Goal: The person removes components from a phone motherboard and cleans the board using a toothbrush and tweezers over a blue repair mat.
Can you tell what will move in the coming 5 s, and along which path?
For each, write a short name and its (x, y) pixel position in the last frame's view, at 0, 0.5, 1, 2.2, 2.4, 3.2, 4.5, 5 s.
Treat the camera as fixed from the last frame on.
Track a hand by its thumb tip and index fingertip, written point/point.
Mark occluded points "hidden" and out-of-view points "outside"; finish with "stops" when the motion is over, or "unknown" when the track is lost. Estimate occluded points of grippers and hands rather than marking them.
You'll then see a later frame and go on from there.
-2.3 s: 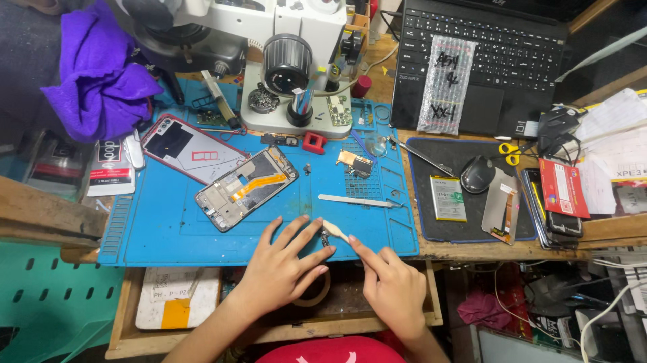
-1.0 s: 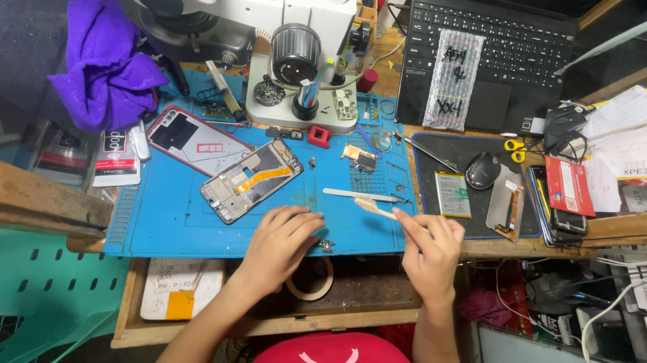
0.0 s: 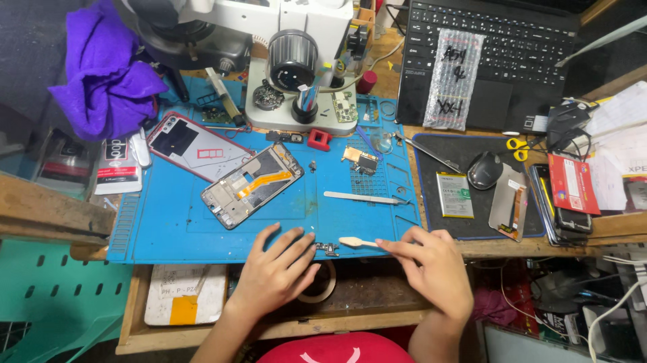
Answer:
cream toothbrush: (370, 244) (374, 242) (388, 240) (387, 228) (386, 218) (378, 222) (381, 227) (374, 235)
small black circuit board: (326, 248) (331, 241) (334, 241) (335, 237) stops
left hand: (314, 265)/(311, 248) (319, 265)/(317, 245) (319, 264)/(322, 239) (315, 265)/(324, 239) (315, 265)/(324, 239) (315, 264)/(323, 236) (323, 265)/(321, 239) (321, 267)/(320, 241)
right hand: (391, 253)/(380, 244) (396, 253)/(386, 242) (401, 252)/(393, 241) (398, 239)/(387, 230) (399, 238)/(386, 229) (395, 237)/(380, 228) (388, 251)/(379, 237) (387, 257)/(378, 244)

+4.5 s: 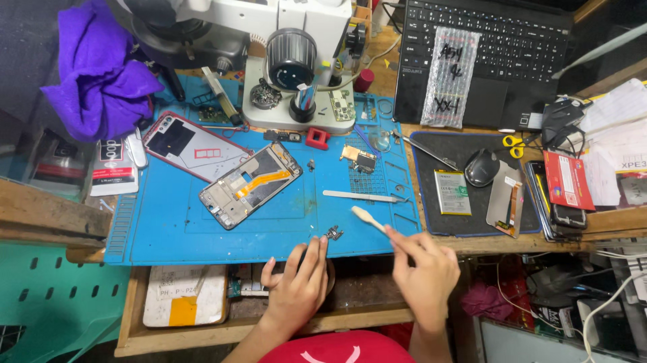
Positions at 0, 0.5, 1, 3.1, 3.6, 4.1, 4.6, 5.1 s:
cream toothbrush: (379, 226) (372, 235) (353, 241) (358, 242) (358, 243) (358, 246) (366, 244) (350, 252)
right hand: (386, 250)/(377, 236) (386, 256)/(376, 243) (385, 251)/(375, 238) (377, 259)/(370, 246) (377, 259)/(370, 246) (376, 263)/(369, 249) (383, 262)/(376, 246) (374, 265)/(361, 250)

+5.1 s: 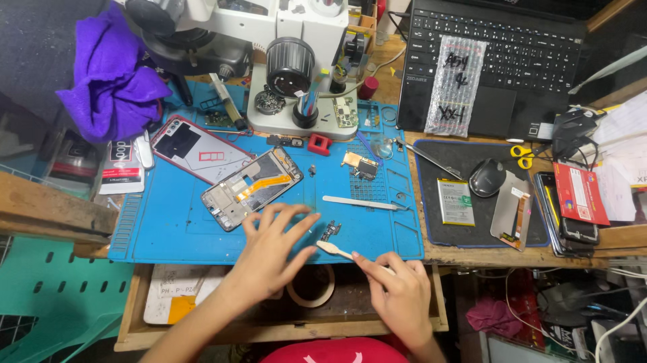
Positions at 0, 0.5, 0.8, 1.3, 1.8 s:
cream toothbrush: (346, 255) (381, 242) (387, 240) (353, 243) (352, 239)
left hand: (313, 254)/(320, 220) (316, 231)/(333, 224) (319, 237)/(322, 224) (317, 248)/(316, 232) (321, 258)/(316, 238)
right hand: (370, 270)/(357, 254) (397, 257)/(394, 241) (402, 256)/(401, 239) (370, 266)/(365, 249) (368, 259)/(362, 243)

